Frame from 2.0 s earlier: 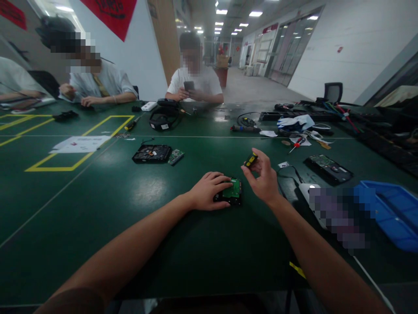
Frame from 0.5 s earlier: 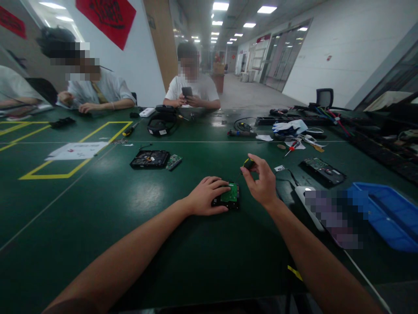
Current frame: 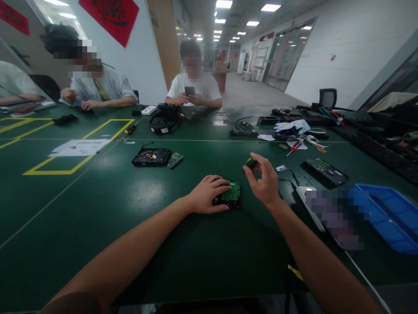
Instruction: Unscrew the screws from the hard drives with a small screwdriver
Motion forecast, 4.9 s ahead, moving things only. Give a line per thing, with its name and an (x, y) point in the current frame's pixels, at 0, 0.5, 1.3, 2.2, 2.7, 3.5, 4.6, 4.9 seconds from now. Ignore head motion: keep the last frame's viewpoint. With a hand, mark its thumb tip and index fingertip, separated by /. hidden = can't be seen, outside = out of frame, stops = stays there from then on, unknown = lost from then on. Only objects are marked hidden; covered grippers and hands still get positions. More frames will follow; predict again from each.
right hand: (247, 169)/(251, 154) (246, 169)/(249, 153) (243, 170)/(242, 156) stops

